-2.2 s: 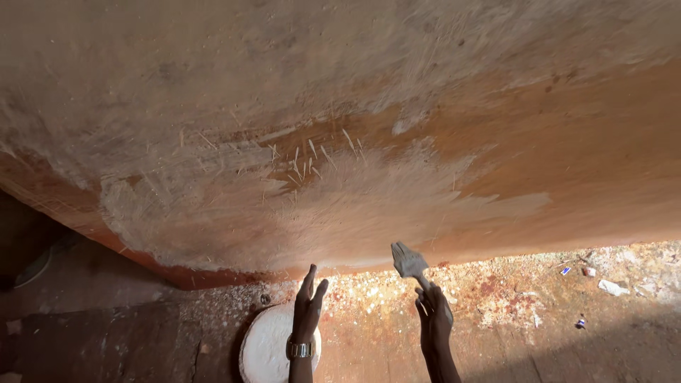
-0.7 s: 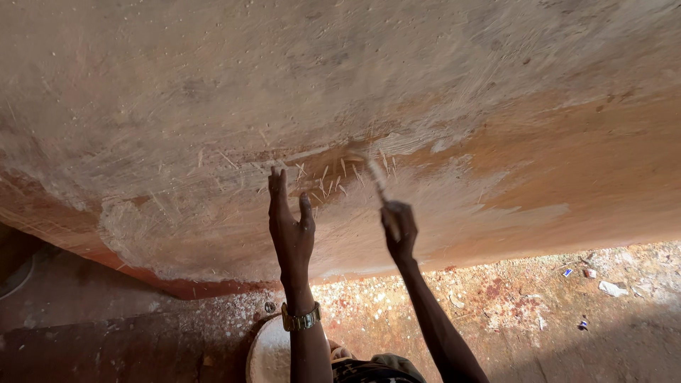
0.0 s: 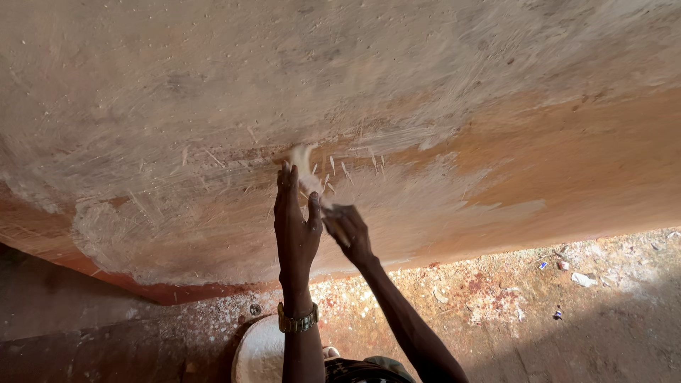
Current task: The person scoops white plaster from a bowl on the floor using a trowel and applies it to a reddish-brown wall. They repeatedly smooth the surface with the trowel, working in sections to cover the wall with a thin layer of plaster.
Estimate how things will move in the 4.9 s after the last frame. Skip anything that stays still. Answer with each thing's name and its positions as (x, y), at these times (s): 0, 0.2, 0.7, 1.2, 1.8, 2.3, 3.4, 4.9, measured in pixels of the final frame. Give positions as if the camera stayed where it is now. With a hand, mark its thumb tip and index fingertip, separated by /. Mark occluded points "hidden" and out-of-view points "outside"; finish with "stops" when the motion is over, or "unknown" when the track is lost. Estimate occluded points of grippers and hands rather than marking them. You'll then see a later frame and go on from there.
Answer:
plaster-coated paintbrush: (317, 194) (374, 175) (380, 169) (479, 150) (420, 170) (329, 187) (479, 193) (571, 138)
left hand: (316, 193)/(294, 167) (302, 188)/(283, 161) (289, 187)/(267, 162) (282, 182)/(255, 155) (297, 195)/(279, 168) (292, 199)/(253, 178) (331, 197)/(315, 174) (450, 129)/(455, 109)
right hand: (327, 221)/(330, 213) (374, 198)/(376, 196) (376, 190)/(377, 189) (467, 172)/(476, 166) (421, 190)/(424, 184) (337, 215)/(340, 210) (467, 209)/(472, 205) (566, 162)/(563, 163)

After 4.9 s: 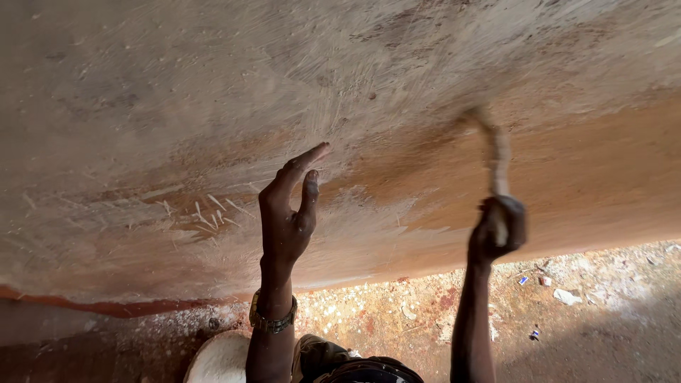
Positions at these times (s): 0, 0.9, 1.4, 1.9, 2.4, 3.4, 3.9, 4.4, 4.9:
plaster-coated paintbrush: (499, 171) (560, 168) (330, 200) (475, 168) (488, 170) (512, 155) (418, 148) (310, 182) (517, 120)
left hand: (312, 176)/(320, 151) (295, 174)/(302, 163) (287, 190)/(281, 172) (289, 196)/(296, 179) (281, 194)/(290, 184) (296, 195)/(307, 186) (265, 198)/(259, 173) (248, 212)/(212, 195) (254, 217)/(224, 195)
right hand: (493, 199)/(493, 199) (552, 206)/(550, 195) (355, 222)/(350, 219) (461, 203)/(458, 196) (470, 205)/(464, 198) (491, 188)/(477, 192) (409, 186)/(404, 192) (315, 221)/(318, 218) (512, 156)/(502, 157)

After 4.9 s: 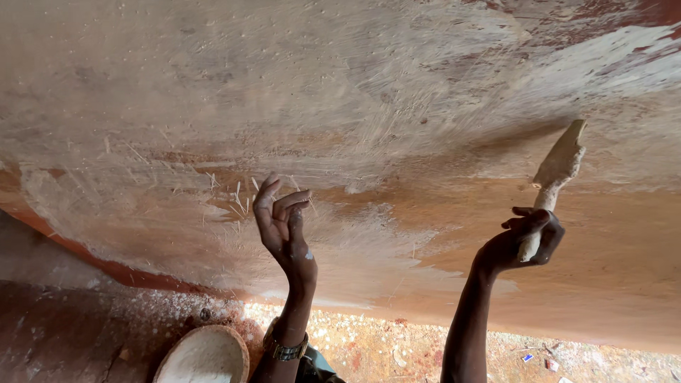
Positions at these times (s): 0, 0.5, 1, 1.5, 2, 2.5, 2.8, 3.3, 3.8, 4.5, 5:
plaster-coated paintbrush: (551, 184) (410, 198) (430, 205) (553, 239) (428, 227) (441, 225) (508, 236) (396, 235) (542, 222) (547, 217) (491, 219)
left hand: (297, 208)/(277, 182) (334, 202)/(331, 174) (362, 213)/(365, 190) (334, 203)/(336, 182) (327, 205)/(335, 186) (354, 212)/(360, 190) (342, 207)/(348, 189) (375, 207)/(377, 188) (375, 191)/(380, 174) (348, 209)/(348, 186) (332, 209)/(327, 184)
right hand: (541, 216)/(531, 215) (413, 221)/(410, 223) (419, 235)/(417, 231) (544, 257)/(535, 254) (425, 252)/(423, 251) (435, 247)/(431, 248) (499, 252)/(492, 256) (389, 268)/(391, 266) (520, 238)/(513, 243) (527, 239)/(515, 242) (475, 244)/(469, 248)

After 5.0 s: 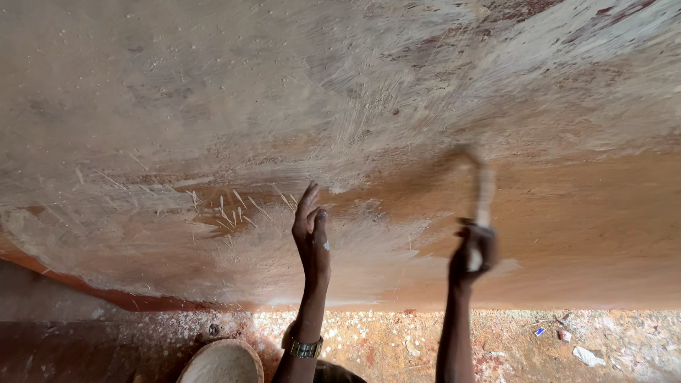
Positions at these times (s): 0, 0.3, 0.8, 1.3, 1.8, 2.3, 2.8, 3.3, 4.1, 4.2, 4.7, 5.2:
plaster-coated paintbrush: (483, 200) (445, 204) (559, 216) (378, 204) (312, 206) (453, 185) (425, 203) (293, 220) (274, 221) (290, 214) (355, 193) (432, 196)
left hand: (321, 210)/(314, 186) (352, 206)/(351, 185) (323, 226)/(330, 201) (286, 210)/(280, 186) (223, 190)/(218, 168) (210, 202)/(211, 181) (197, 209)/(204, 192) (221, 207)/(210, 182) (198, 208)/(195, 184) (191, 209)/(192, 186) (191, 214)/(197, 193) (187, 217)/(194, 202)
right hand: (470, 227)/(465, 231) (434, 220)/(428, 222) (535, 234)/(530, 234) (379, 237)/(380, 237) (305, 240)/(307, 240) (449, 215)/(441, 215) (425, 227)/(415, 222) (305, 248)/(298, 250) (282, 251)/(281, 249) (297, 247)/(294, 244) (350, 226)/(343, 225) (440, 235)/(430, 232)

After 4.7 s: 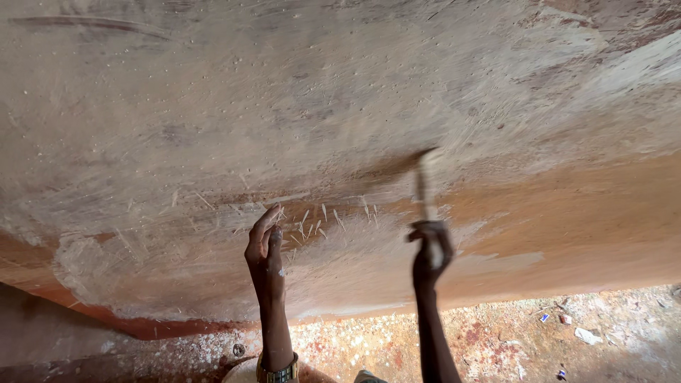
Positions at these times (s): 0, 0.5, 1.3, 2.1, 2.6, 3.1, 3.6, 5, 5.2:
plaster-coated paintbrush: (427, 200) (501, 199) (603, 202) (571, 192) (542, 185) (418, 199) (421, 195) (399, 219) (456, 208)
left hand: (276, 229)/(276, 209) (261, 233)/(263, 217) (329, 204)/(320, 176) (335, 212)/(339, 181) (355, 214)/(330, 187) (443, 250)/(427, 200) (415, 193)/(400, 159) (422, 187)/(403, 157) (418, 185)/(401, 158)
right hand: (426, 231)/(414, 231) (516, 233)/(501, 232) (590, 225)/(573, 223) (561, 231)/(544, 218) (541, 217)/(530, 216) (432, 228)/(425, 226) (429, 231)/(423, 230) (411, 251)/(406, 251) (474, 233)/(461, 234)

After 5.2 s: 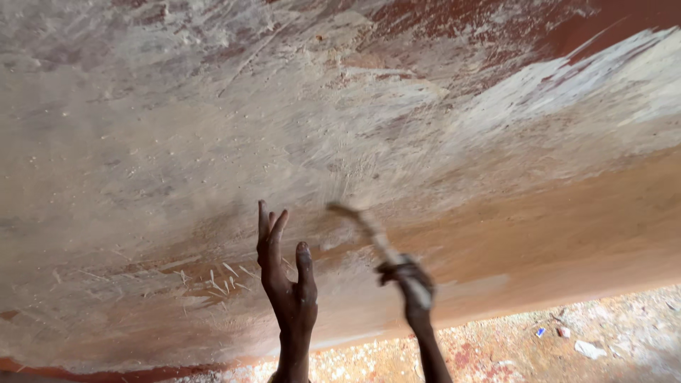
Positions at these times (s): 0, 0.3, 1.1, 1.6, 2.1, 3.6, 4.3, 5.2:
plaster-coated paintbrush: (383, 246) (536, 196) (478, 161) (527, 166) (456, 215) (445, 223) (371, 252) (465, 238)
left hand: (303, 242)/(286, 213) (323, 243)/(310, 213) (271, 259)/(279, 244) (270, 256)/(275, 243) (319, 247)/(311, 220) (275, 277)/(239, 248) (328, 257)/(333, 230) (378, 259)/(388, 235)
right hand: (402, 273)/(391, 274) (524, 250)/(516, 235) (504, 212)/(495, 204) (531, 207)/(517, 208) (472, 252)/(471, 249) (438, 264)/(432, 267) (389, 281)/(388, 275) (474, 268)/(471, 260)

